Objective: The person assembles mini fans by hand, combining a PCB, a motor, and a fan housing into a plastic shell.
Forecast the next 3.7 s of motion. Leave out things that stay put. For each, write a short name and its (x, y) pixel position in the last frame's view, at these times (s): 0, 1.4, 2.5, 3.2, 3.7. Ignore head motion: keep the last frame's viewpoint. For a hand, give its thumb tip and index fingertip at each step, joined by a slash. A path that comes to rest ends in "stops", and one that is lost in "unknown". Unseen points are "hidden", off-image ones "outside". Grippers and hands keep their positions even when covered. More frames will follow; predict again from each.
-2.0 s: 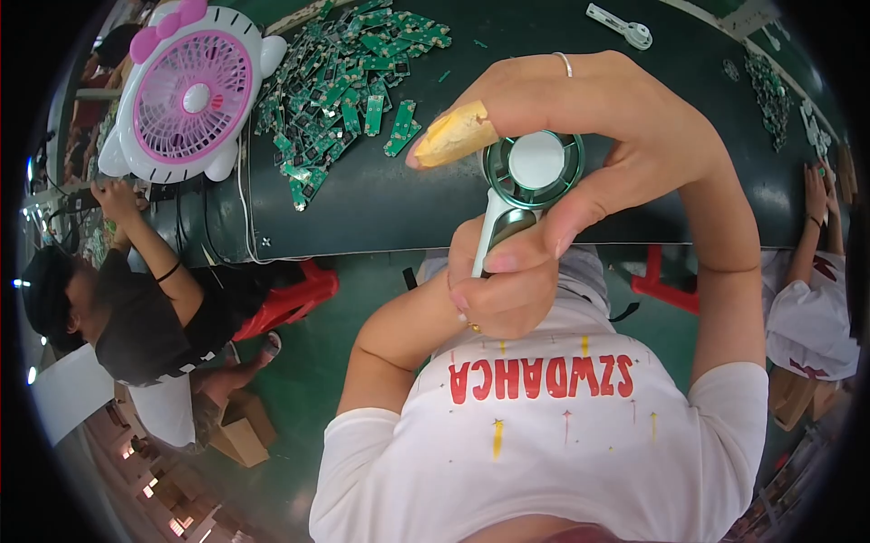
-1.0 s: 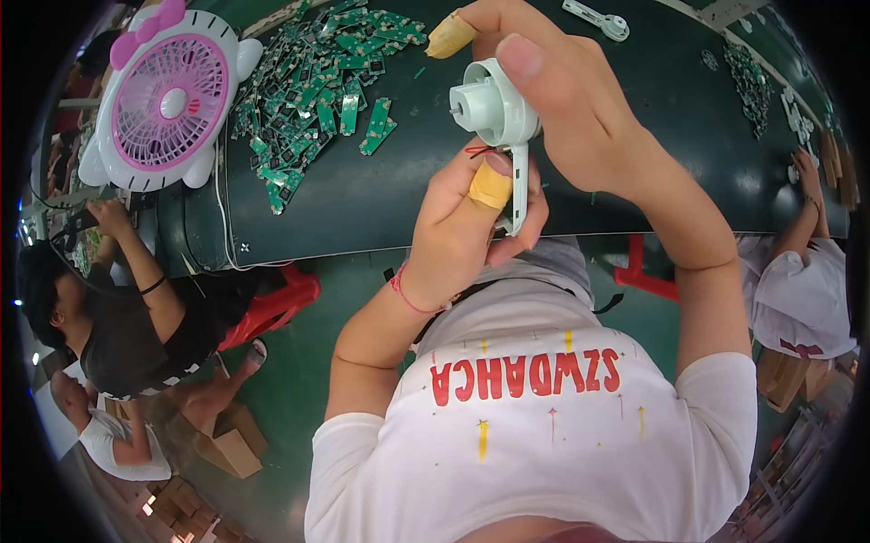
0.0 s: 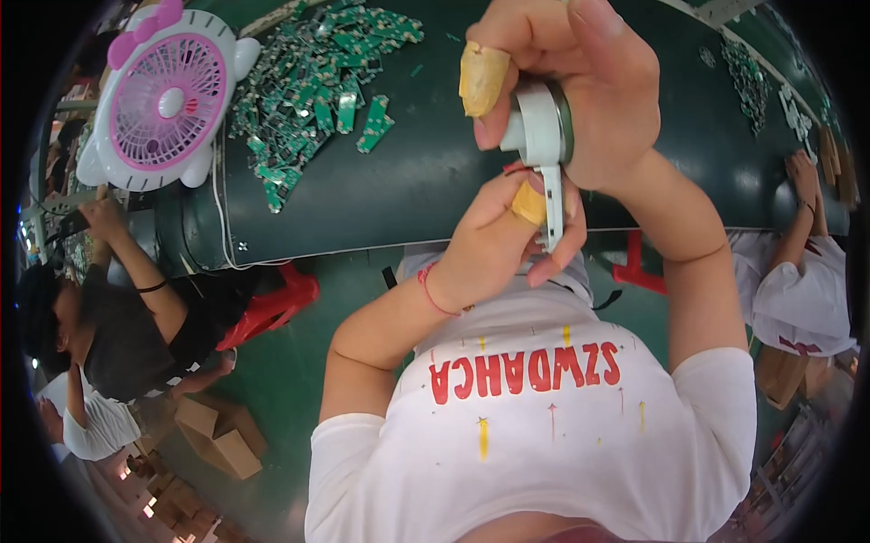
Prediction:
mint mini fan with green rim and circuit board: (546, 155) (601, 51) (576, 80) (492, 139) (489, 142)
left hand: (538, 173)/(570, 212) outside (545, 66)/(542, 23) (451, 135)/(453, 121) (422, 135)/(436, 126)
right hand: outside/(464, 104) outside (632, 24)/(580, 25) (521, 151)/(498, 99) (488, 205)/(509, 82)

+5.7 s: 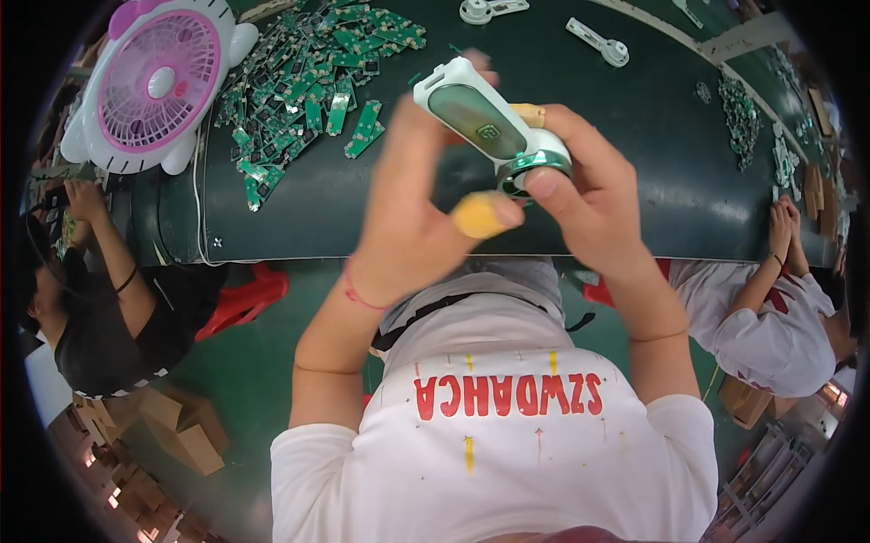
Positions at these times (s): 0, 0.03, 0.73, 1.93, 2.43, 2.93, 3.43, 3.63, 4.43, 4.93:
mint mini fan with green rim and circuit board: (500, 133) (496, 131) (507, 197) (567, 67) (518, 136) (494, 172) (487, 230) (470, 169) (466, 148) (470, 142)
left hand: (522, 193)/(490, 95) (536, 203)/(506, 96) (562, 270)/(571, 152) (516, 119)/(513, 48) (455, 124)/(480, 61) (484, 187)/(513, 120) (449, 268)/(508, 184) (396, 162)/(459, 102) (474, 195)/(448, 55) (458, 180)/(456, 77)
right hand: (516, 187)/(496, 128) (516, 182)/(497, 120) (533, 251)/(500, 143) (594, 112)/(524, 15) (538, 121)/(493, 142) (505, 207)/(493, 135) (473, 277)/(482, 184) (568, 105)/(473, 137) (472, 183)/(454, 154) (464, 181)/(456, 143)

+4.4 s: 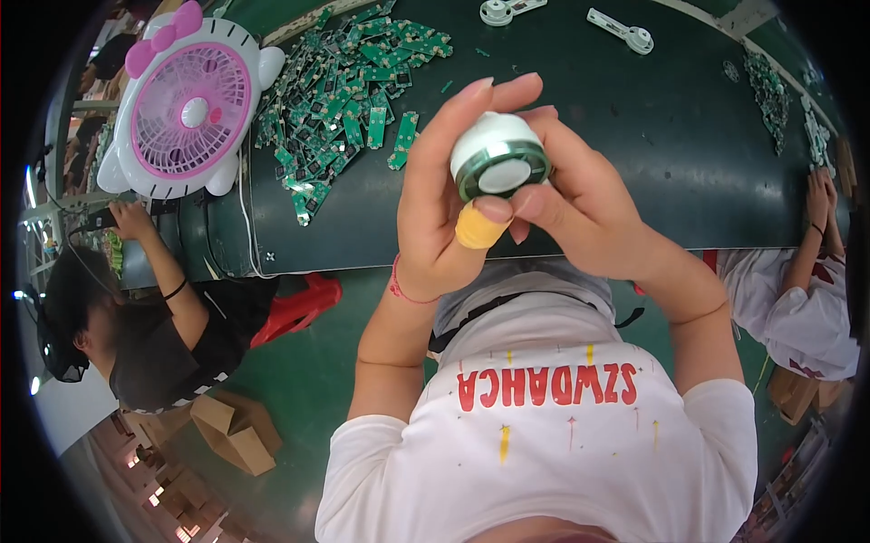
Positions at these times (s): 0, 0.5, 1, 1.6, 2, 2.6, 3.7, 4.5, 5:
mint mini fan with green rim and circuit board: (500, 162) (504, 155) (470, 160) (465, 94) (527, 5) (626, 7) (616, 83) (632, 210) (530, 210)
mint fan housing with motor: hidden hidden hidden hidden outside outside (495, 14) stops
left hand: (510, 209)/(471, 73) (495, 195)/(482, 93) (428, 180)/(406, 60) (452, 89)/(454, 57) (532, 23)/outside outside (636, 114)/(599, 20) (629, 234)/(669, 171) (492, 282)/(570, 144)
right hand: (509, 195)/(491, 166) (502, 193)/(492, 154) (481, 199)/(483, 144) (475, 114)/(477, 109) outside/(508, 7) outside/(608, 14) (642, 86)/(566, 83) (608, 258)/(559, 145) (535, 270)/(516, 142)

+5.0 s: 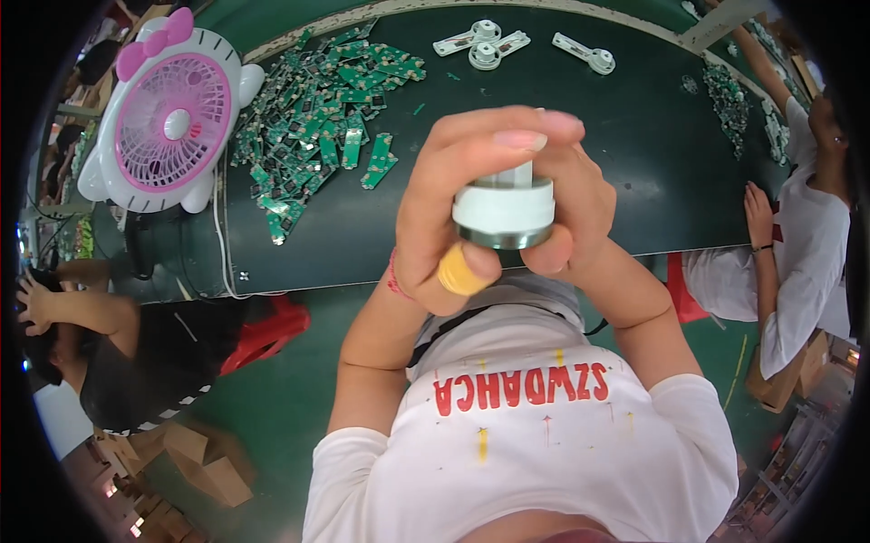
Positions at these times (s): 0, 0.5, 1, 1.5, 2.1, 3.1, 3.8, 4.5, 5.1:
mint mini fan with green rim and circuit board: (504, 209) (487, 232) (482, 152) (461, 157) (491, 187) (499, 271) (481, 214) (480, 178) (506, 154)
left hand: (477, 268)/(539, 149) (453, 291)/(509, 208) (438, 177)/(463, 70) (368, 129)/(434, 71) (452, 97)/(505, 66) (516, 151)/(520, 57) (313, 180)/(448, 49) (402, 96)/(459, 37) (493, 115)/(483, 65)
right hand: (511, 263)/(489, 154) (468, 261)/(470, 154) (447, 208)/(492, 118) (460, 195)/(478, 116) (481, 141)/(469, 133) (488, 193)/(470, 189) (470, 166)/(445, 169) (490, 149)/(475, 149) (517, 72)/(482, 84)

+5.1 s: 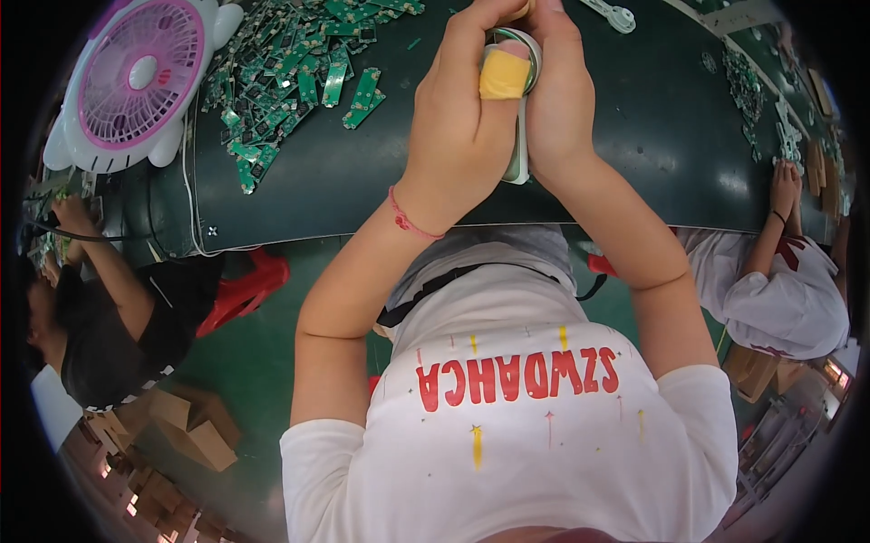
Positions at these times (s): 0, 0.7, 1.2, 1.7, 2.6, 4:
mint mini fan with green rim and circuit board: (518, 92) (529, 60) (600, 90) (523, 52) hidden hidden
mint fan housing with motor: (609, 12) (609, 12) (609, 12) (609, 12) (609, 12) (560, 93)
mint fan housing with motor: hidden hidden hidden hidden outside (652, 36)
left hand: (508, 45)/outside (528, 72)/outside (597, 128)/(581, 13) (523, 62)/outside outside (533, 94)/(545, 79)
right hand: (540, 4)/(496, 12) (564, 43)/(511, 28) (639, 96)/(516, 39) (566, 44)/(491, 48) (562, 88)/(563, 81) (585, 70)/(568, 68)

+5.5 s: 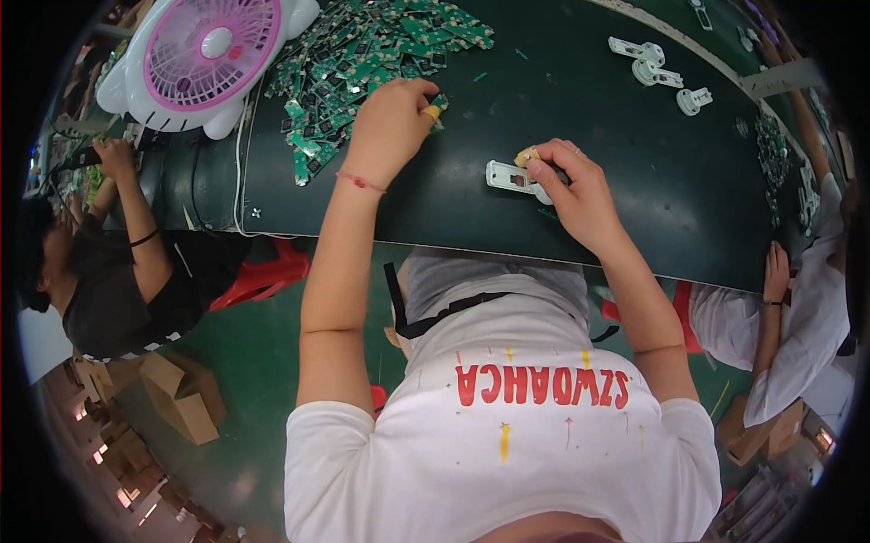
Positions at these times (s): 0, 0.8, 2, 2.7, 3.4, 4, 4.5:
mint fan housing with motor: (523, 181) (560, 201) (564, 189) (544, 195) (536, 137) (533, 132) (528, 126)
small green circuit board: (435, 109) (550, 150) (558, 155) (547, 141) (555, 167) (543, 165) (540, 154)
left hand: (425, 106)/(427, 86) (526, 168)/(563, 127) (524, 168)/(570, 124) (542, 155)/(567, 147) (535, 137)/(508, 66) (516, 116)/(513, 61) (522, 125)/(498, 60)
right hand: (534, 164)/(527, 158) (567, 164)/(555, 177) (561, 147)/(553, 165) (563, 179)/(566, 164) (559, 167)/(558, 127) (545, 160)/(553, 129) (537, 148)/(569, 108)

